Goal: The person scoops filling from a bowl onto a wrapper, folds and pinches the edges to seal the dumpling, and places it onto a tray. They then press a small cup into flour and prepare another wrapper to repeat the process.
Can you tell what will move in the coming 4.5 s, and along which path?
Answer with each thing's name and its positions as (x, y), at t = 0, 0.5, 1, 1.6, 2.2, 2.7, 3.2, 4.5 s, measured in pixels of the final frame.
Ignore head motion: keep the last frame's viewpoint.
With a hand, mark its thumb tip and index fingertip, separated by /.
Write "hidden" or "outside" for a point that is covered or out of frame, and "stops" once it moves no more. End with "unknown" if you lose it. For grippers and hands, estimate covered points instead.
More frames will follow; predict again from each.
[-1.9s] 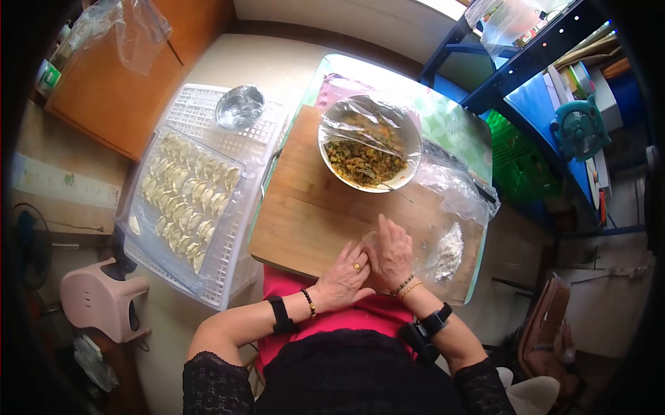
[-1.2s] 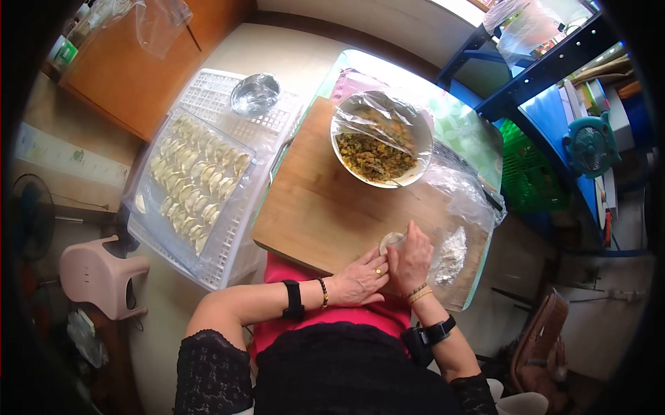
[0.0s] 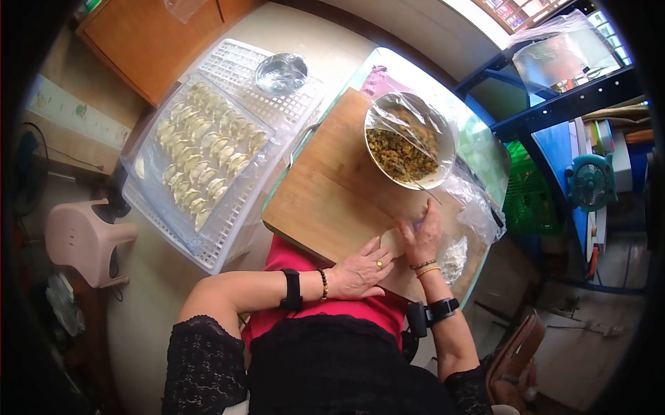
small clear cup: (417, 225) (408, 227) (402, 221) (417, 245) (420, 230) (417, 231) (405, 234) (409, 260)
round dough wrapper: (394, 242) (389, 240) (382, 237) (405, 247) (400, 244) (397, 244) (393, 242) (407, 253)
left hand: (382, 294)/(391, 263) (381, 291)/(389, 261) (376, 289)/(384, 257) (384, 299)/(397, 270) (386, 296)/(396, 270) (382, 295)/(391, 266) (379, 296)/(389, 265) (381, 307)/(396, 281)
right hand: (401, 221)/(428, 200) (397, 221)/(421, 197) (389, 220)/(414, 194) (407, 241)/(434, 221) (402, 230)/(430, 207) (403, 233)/(431, 211) (398, 229)/(421, 206) (400, 258)/(427, 238)

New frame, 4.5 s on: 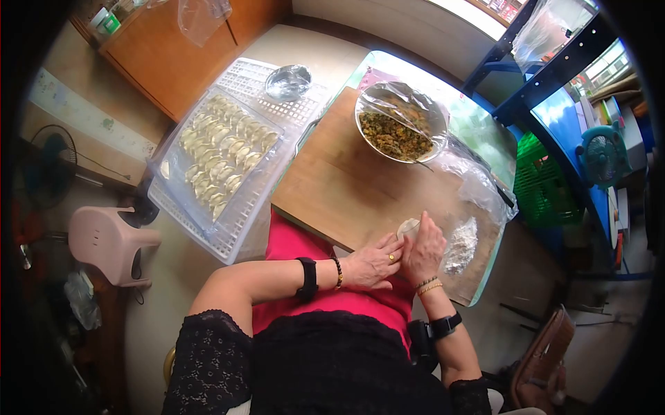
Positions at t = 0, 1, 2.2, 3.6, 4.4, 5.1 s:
small clear cup: (412, 237) (433, 211) (421, 205) (431, 211) (411, 224) (399, 224)
round dough wrapper: (409, 231) (403, 230) (394, 224) (406, 225) (406, 224) (399, 224)
left hand: (387, 289)/(401, 261) (390, 285)/(399, 255) (381, 277)/(390, 248) (385, 256)/(396, 232) (392, 277)/(397, 254) (386, 278)/(397, 250)
right hand: (403, 236)/(427, 212) (423, 212)/(448, 193) (407, 207)/(435, 183) (422, 217)/(445, 191) (402, 230)/(422, 201) (392, 230)/(406, 200)

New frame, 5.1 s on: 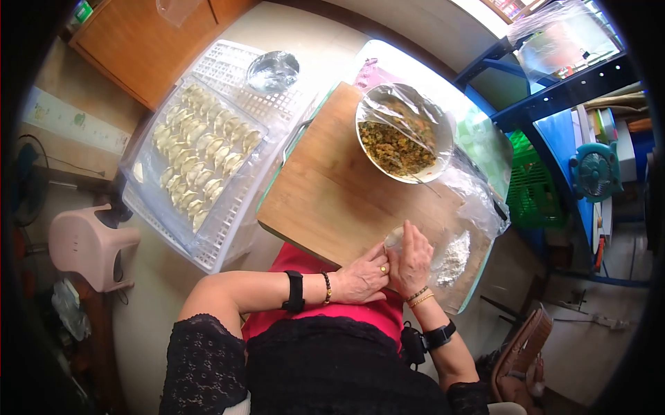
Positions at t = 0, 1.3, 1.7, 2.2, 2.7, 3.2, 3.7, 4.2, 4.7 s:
small clear cup: (397, 245) (399, 229) (388, 237) (433, 221) (437, 234) (410, 242) (419, 238) (428, 223) (427, 211)
round dough wrapper: (396, 242) (385, 236) (382, 234) (395, 233) (417, 243) (407, 239) (405, 235) (401, 238) (398, 237)
left hand: (381, 297)/(392, 269) (374, 296)/(384, 266) (371, 293)/(378, 262) (376, 281)/(384, 245) (394, 296)/(409, 267) (388, 295)/(401, 267) (394, 294)/(407, 263) (390, 292)/(398, 262) (383, 292)/(394, 262)
right hand: (388, 250)/(405, 221) (387, 230)/(414, 201) (382, 240)/(399, 206) (420, 217)/(447, 199) (420, 233)/(457, 217) (398, 247)/(420, 220) (412, 238)/(435, 211) (418, 225)/(443, 201) (414, 209)/(443, 190)

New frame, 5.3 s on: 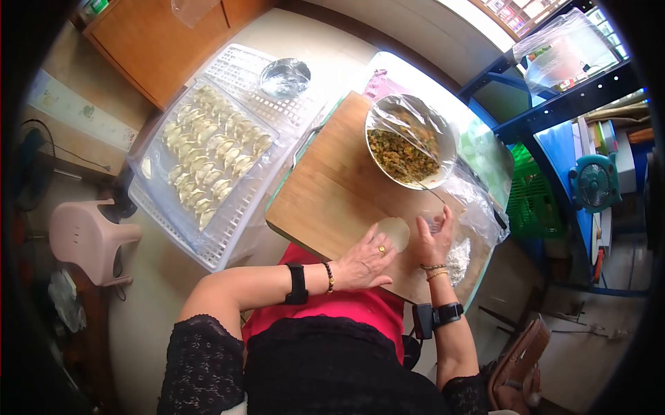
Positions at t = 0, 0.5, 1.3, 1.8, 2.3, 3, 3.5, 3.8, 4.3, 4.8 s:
small clear cup: (433, 223) (421, 242) (438, 235) (427, 225) (417, 231) (422, 233) (401, 245) (427, 219) (416, 225) (403, 233)
round dough wrapper: (393, 234) (410, 248) (406, 246) (403, 244) (398, 245) (401, 247) (396, 244) (398, 245) (394, 243) (388, 239)
left hand: (388, 283)/(392, 251) (388, 301)/(399, 274) (392, 301)/(404, 273) (387, 300)/(401, 272) (382, 297)/(396, 268) (383, 300)/(397, 274) (380, 302)/(390, 276) (386, 297)/(394, 270) (379, 293)/(388, 266) (375, 295)/(383, 268)
right hand: (416, 220)/(443, 207) (408, 241)/(436, 220) (424, 235)/(453, 218) (413, 223)/(444, 207) (403, 231)/(431, 210) (405, 231)/(437, 210) (389, 251)/(410, 224) (413, 221)/(441, 202) (399, 221)/(430, 201) (390, 233)/(417, 208)

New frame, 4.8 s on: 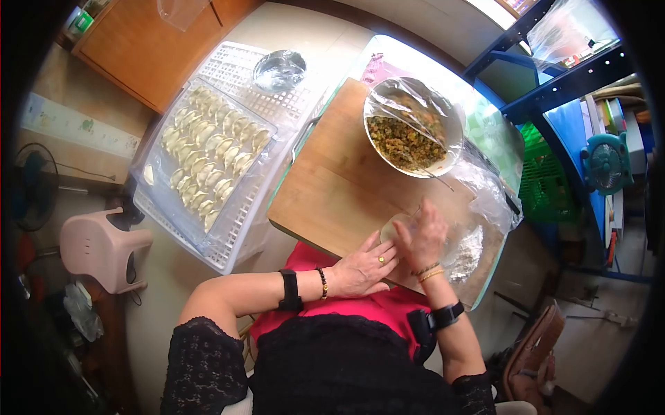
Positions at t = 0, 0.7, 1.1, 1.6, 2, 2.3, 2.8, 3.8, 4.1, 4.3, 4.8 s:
small clear cup: (410, 224) (431, 214) (420, 240) (430, 231) (448, 218) (431, 244) (441, 227) (442, 216) (439, 241) (432, 238) (438, 234)
round dough wrapper: (396, 231) (391, 229) (413, 238) (410, 236) (407, 231) (419, 239) (413, 241) (406, 233) (428, 235) stops
left hand: (384, 290)/(392, 262) (385, 275)/(390, 241) (394, 296)/(407, 268) (399, 292)/(409, 262) (402, 282)/(408, 249) (406, 293)/(415, 262) (403, 296)/(410, 264) (390, 279)/(398, 247) (407, 281)/(418, 250) (404, 290)/(416, 260) (410, 291)/(420, 261)
right hand: (398, 225)/(424, 198) (417, 208)/(444, 188) (414, 250)/(434, 223) (421, 235)/(446, 209) (435, 217)/(464, 197) (423, 246)/(446, 220) (428, 233)/(455, 209) (427, 215)/(457, 196) (431, 240)/(460, 218) (420, 234)/(451, 214) (428, 234)/(453, 211)

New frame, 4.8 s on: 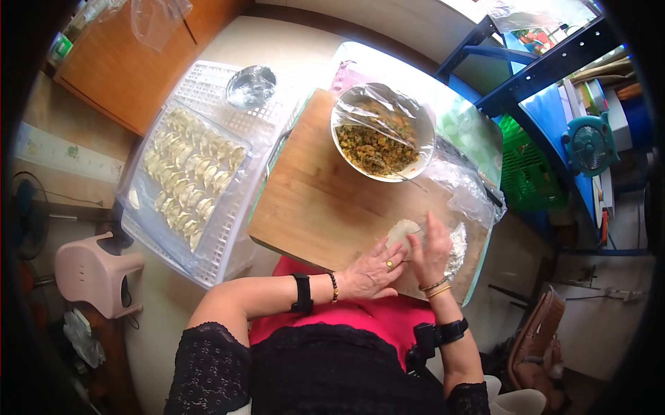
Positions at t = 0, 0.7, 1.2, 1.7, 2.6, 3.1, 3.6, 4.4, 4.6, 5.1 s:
small clear cup: (418, 236) (407, 236) (399, 235) (425, 235) (419, 222) (413, 217) (408, 244) (427, 220) (431, 229) (432, 229)
round dough wrapper: (403, 237) (398, 235) (391, 234) (401, 241) (396, 239) (388, 238) (401, 241) (395, 235) (393, 230) (403, 246)
left hand: (395, 294)/(402, 263) (388, 294)/(397, 264) (384, 290)/(391, 259) (391, 288)/(400, 256) (384, 292)/(392, 263) (380, 287)/(387, 257) (390, 302)/(402, 273) (387, 286)/(394, 256) (389, 279)/(394, 249) (387, 297)/(398, 268)
right hand: (408, 236)/(430, 212) (396, 234)/(426, 211) (388, 235)/(416, 209) (416, 241)/(443, 216) (406, 222)/(435, 202) (402, 217)/(429, 194) (399, 250)/(424, 224) (415, 219)/(446, 200) (421, 231)/(449, 210) (420, 228)/(450, 210)

